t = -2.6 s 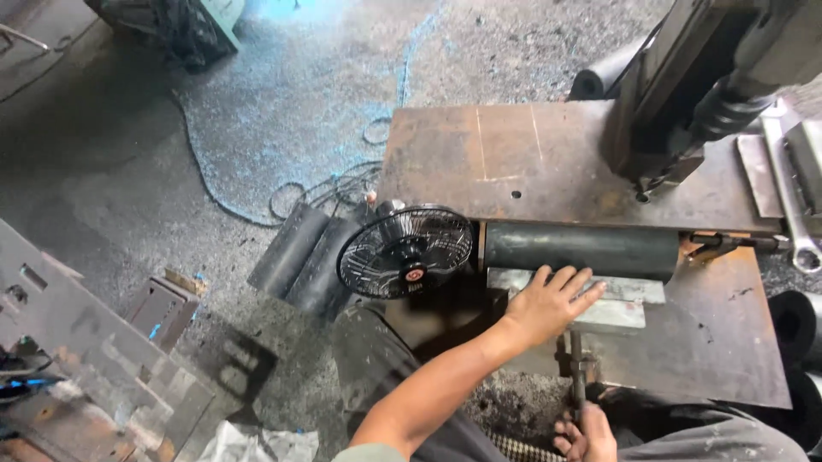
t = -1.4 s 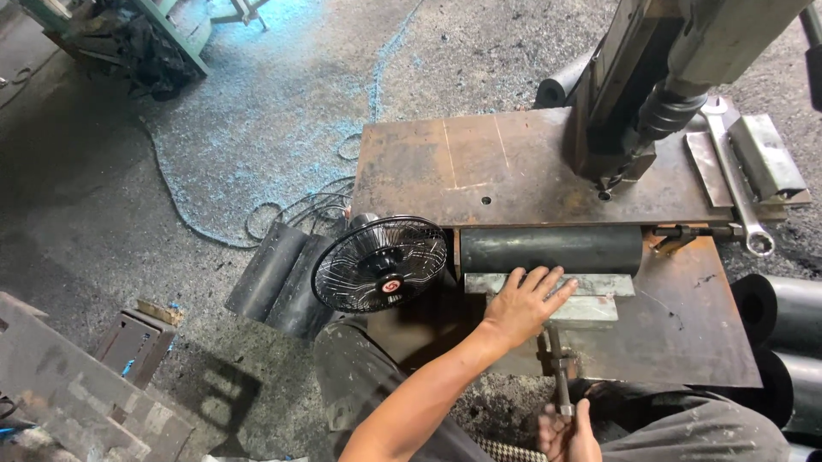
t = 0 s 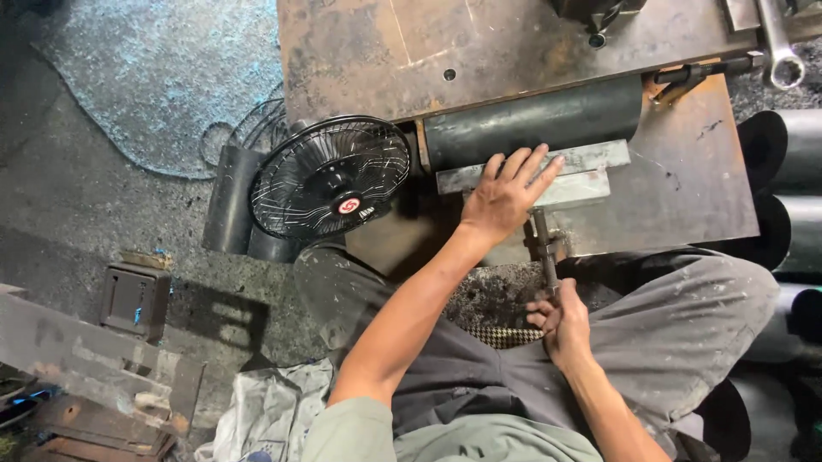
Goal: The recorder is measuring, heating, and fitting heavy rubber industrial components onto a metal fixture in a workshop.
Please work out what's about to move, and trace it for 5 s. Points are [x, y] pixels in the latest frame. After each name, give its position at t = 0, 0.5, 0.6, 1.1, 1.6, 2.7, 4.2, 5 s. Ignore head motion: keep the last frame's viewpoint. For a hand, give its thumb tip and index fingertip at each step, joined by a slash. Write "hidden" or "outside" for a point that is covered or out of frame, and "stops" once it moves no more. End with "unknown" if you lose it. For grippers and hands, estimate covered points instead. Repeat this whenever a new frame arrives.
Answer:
large steel combination wrench: [773, 28] [773, 28] [773, 28] [773, 28] [773, 28] [773, 28] outside [517, 169]
left hand: [523, 186]/[560, 160] [522, 183]/[559, 156] [521, 183]/[559, 157] [519, 185]/[556, 157] [519, 183]/[555, 158] [519, 195]/[557, 157] [506, 194]/[543, 161] [516, 183]/[520, 187]
right hand: [573, 281]/[545, 291] [574, 279]/[545, 282] [574, 278]/[548, 285] [568, 279]/[537, 288] [569, 276]/[532, 288] [561, 255]/[540, 280] [728, 71]/[775, 64] [626, 181]/[627, 189]

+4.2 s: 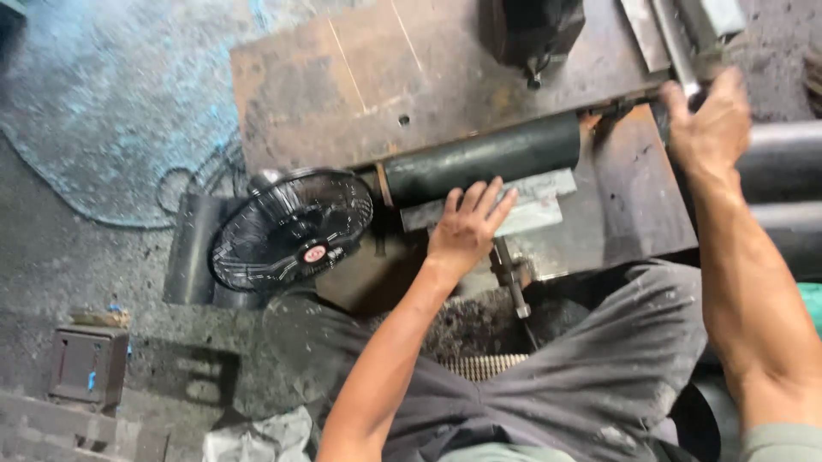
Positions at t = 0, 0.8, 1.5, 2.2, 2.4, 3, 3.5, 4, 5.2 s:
large steel combination wrench: [677, 49] [481, 214] [494, 219] [506, 206] [508, 202] [517, 196] [525, 189] [530, 197] [523, 209]
steel end plate with square tube: [694, 23] [694, 23] [668, 42] [591, 159] [592, 156] [587, 140] stops
long steel hex clamping bolt: [629, 101] [629, 101] [629, 101] [629, 101] [629, 101] [629, 101] [659, 93] [658, 102] [641, 112]
left hand: [482, 222]/[513, 190] [490, 212]/[495, 215] [488, 207]/[493, 205] [493, 207]/[496, 199] [495, 205]/[498, 195] [503, 206]/[505, 195] [512, 202]/[509, 197] [516, 208]/[515, 199] [509, 215]/[508, 203]
right hand: [671, 99]/[710, 91] [591, 207]/[594, 214] [676, 63]/[726, 22] [582, 180]/[587, 163] [584, 173]/[595, 156] [571, 148]/[584, 144] [690, 103]/[686, 92] [694, 91]/[671, 93] [668, 93]/[647, 107]

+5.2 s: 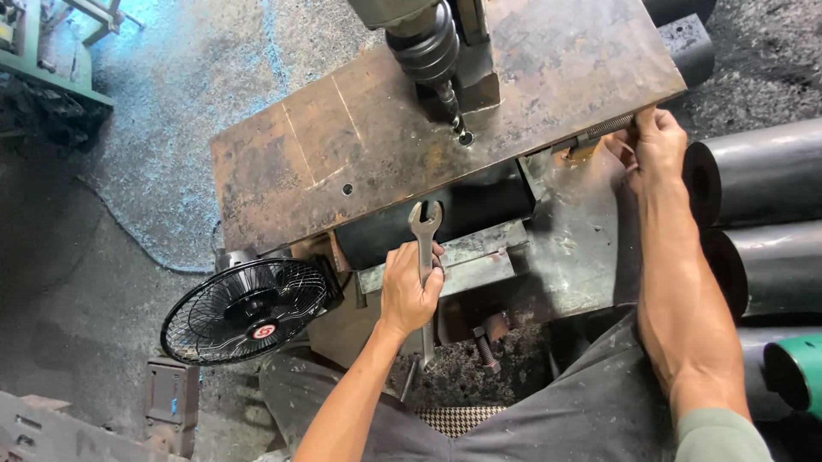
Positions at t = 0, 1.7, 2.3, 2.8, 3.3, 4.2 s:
long steel hex clamping bolt: [601, 131] [629, 107] [627, 112] [626, 116] [622, 124] [618, 118]
left hand: [437, 270]/[439, 256] [444, 273]/[445, 259] [437, 289]/[434, 266] [435, 278]/[431, 255] [434, 274]/[430, 254] [431, 272]/[426, 253]
right hand: [647, 96]/[630, 113] [672, 82]/[662, 80] unknown

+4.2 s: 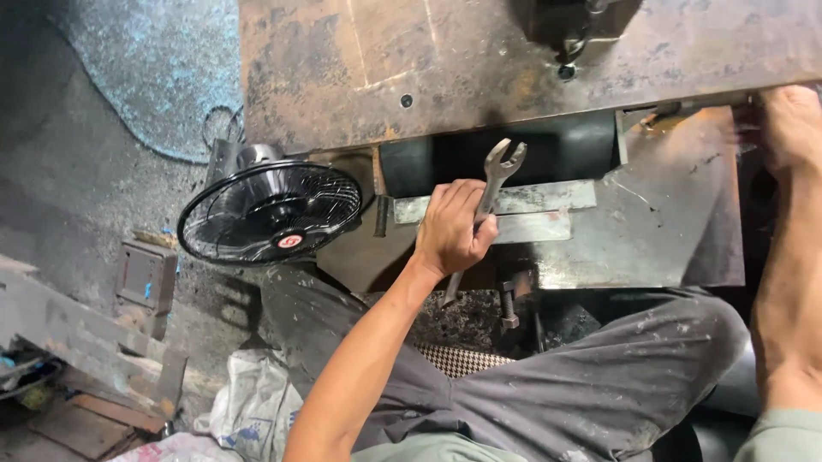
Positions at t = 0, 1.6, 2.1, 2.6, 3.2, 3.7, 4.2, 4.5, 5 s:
large steel combination wrench: [479, 218] [481, 225] [532, 219] [711, 283] [735, 190] [741, 182] outside outside [755, 200]
left hand: [490, 219]/[487, 197] [491, 231]/[487, 205] [544, 229]/[544, 222] [748, 293]/[724, 282] [623, 212]/[652, 170] [615, 205]/[646, 165] [621, 210]/[656, 163] stops

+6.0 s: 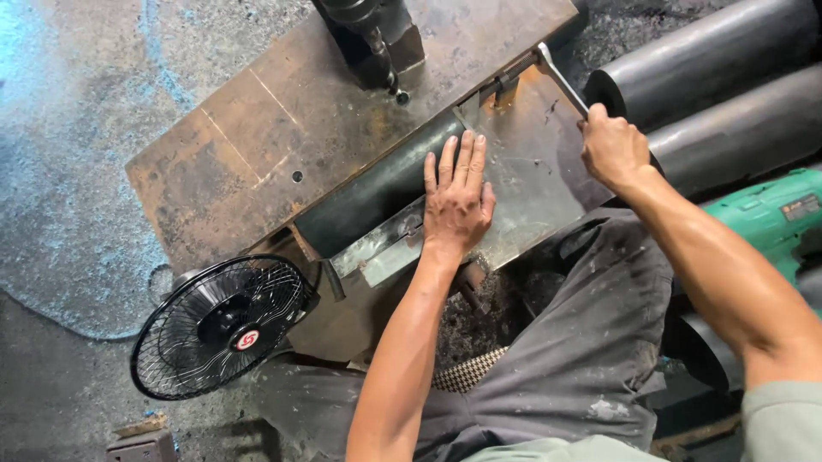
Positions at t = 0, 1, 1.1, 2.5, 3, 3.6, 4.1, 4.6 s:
large steel combination wrench: [584, 113] [648, 93] [619, 118] [614, 44] [653, 84] [586, 109] [579, 19] [611, 117]
right hand: [582, 116]/[601, 121] [619, 96]/[647, 103] [607, 124]/[627, 131] [617, 57]/[635, 47] [640, 97]/[665, 100] [584, 116]/[599, 118] [624, 74]/[630, 74] [603, 123]/[618, 125]

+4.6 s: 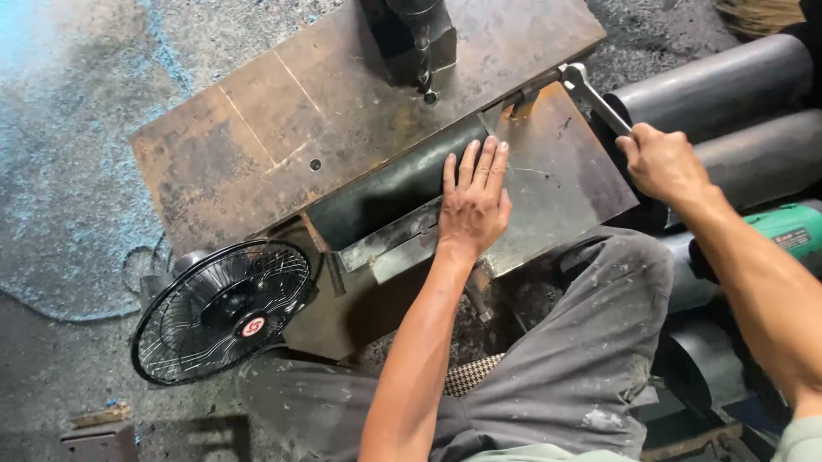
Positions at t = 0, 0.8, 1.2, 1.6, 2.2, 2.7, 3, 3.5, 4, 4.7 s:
large steel combination wrench: [627, 133] [666, 40] [627, 128] [607, 129] [666, 103] [588, 138] [600, 144] [653, 104] [643, 171] [599, 137]
right hand: [620, 138]/[633, 143] [629, 50]/[646, 52] [619, 140]/[634, 147] [597, 135]/[613, 141] [632, 115]/[653, 117] [583, 146]/[597, 151] [587, 149]/[603, 152] [634, 123]/[655, 119] [643, 180]/[652, 187] [599, 145]/[609, 146]

